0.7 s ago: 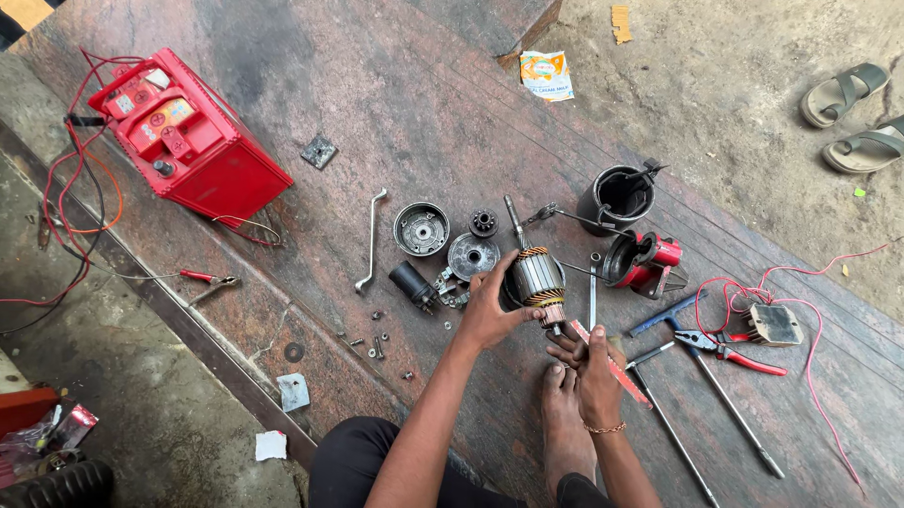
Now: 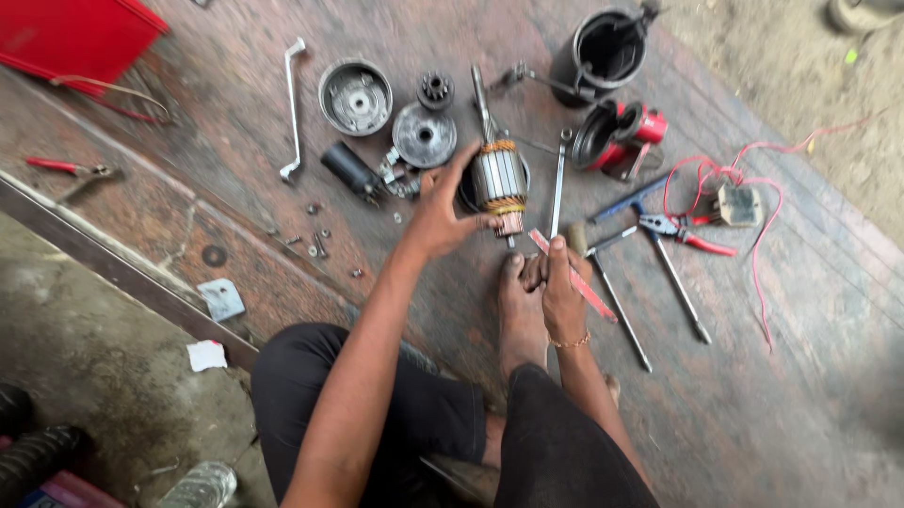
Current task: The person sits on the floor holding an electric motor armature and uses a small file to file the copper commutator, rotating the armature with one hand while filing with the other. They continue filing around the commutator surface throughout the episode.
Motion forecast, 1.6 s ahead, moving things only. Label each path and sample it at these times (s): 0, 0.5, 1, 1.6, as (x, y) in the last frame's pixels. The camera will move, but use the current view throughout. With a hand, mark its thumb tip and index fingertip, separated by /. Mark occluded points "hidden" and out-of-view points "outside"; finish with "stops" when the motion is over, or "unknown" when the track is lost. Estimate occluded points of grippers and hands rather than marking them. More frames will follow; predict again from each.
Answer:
thin red file blade: (572, 275) (550, 283) (546, 280) (550, 275)
right hand: (562, 241)/(547, 278) (534, 246)/(525, 255) (527, 242)/(524, 249) (533, 238)/(528, 246)

